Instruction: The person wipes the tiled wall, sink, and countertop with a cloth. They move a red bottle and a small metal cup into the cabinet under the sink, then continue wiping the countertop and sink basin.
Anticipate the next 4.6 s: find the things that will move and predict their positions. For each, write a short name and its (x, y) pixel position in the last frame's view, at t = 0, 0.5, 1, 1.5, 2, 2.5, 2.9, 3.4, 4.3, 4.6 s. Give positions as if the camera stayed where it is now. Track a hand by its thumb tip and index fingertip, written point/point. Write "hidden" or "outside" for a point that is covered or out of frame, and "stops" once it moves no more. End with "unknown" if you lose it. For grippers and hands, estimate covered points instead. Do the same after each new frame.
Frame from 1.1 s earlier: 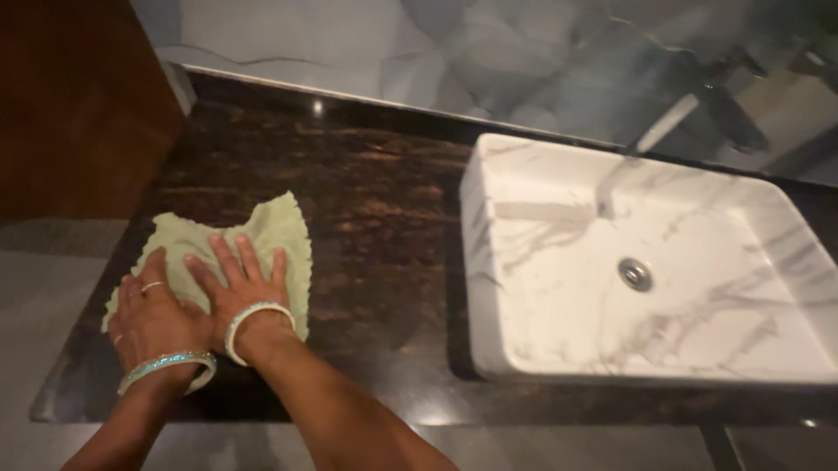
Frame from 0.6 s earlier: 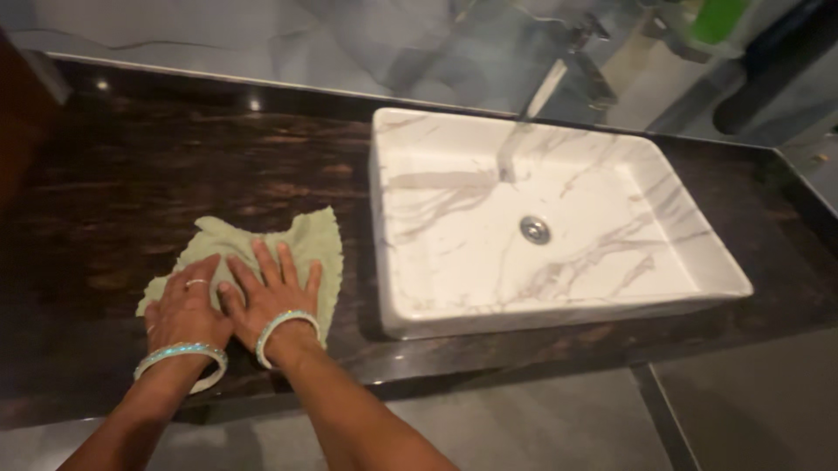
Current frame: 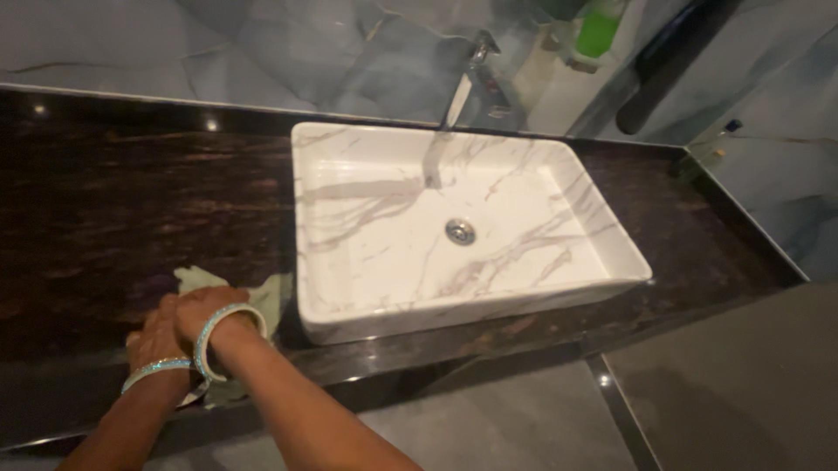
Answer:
light green cloth: (229, 314) (293, 306) (308, 209) (291, 167) (292, 143) (283, 179) (265, 223) (279, 253) (363, 179) (363, 159)
left hand: (213, 349)/(197, 301) (278, 248)/(300, 251) (317, 200)/(317, 218) (308, 172)/(282, 157) (303, 161)/(279, 119) (298, 186)/(265, 168) (291, 223)/(260, 219) (284, 238)/(269, 246) (365, 127)/(331, 153) (380, 133)/(340, 118)
right hand: (171, 302)/(195, 301) (285, 219)/(309, 216) (327, 196)/(323, 215) (309, 169)/(302, 196) (302, 172)/(299, 197) (303, 176)/(301, 213) (330, 171)/(325, 218) (392, 132)/(371, 176) (444, 146)/(444, 130) (437, 164)/(442, 123)

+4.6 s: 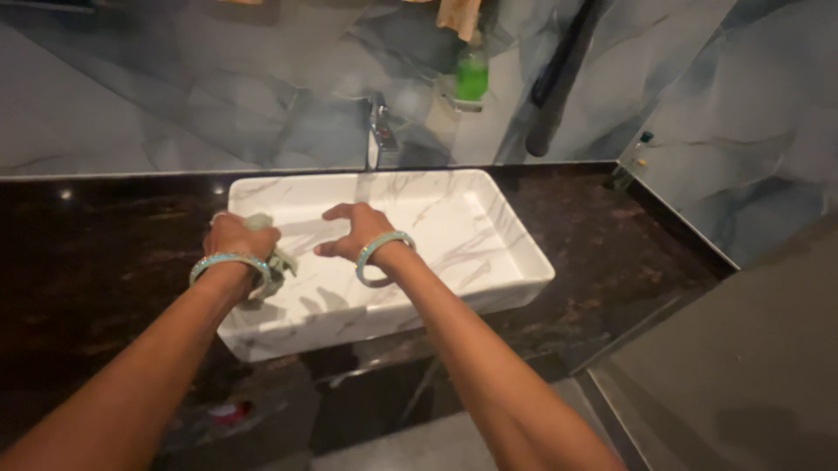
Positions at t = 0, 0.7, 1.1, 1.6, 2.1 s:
light green cloth: (264, 255) (195, 248) (118, 254) (148, 308) (178, 339)
left hand: (275, 233)/(245, 225) (216, 211)/(204, 240) (137, 237)/(114, 246) (156, 283)/(144, 274) (190, 298)/(189, 279)
right hand: (317, 254)/(330, 219) (265, 252)/(278, 234) (196, 264)/(208, 245) (171, 298)/(184, 280) (196, 291)/(210, 276)

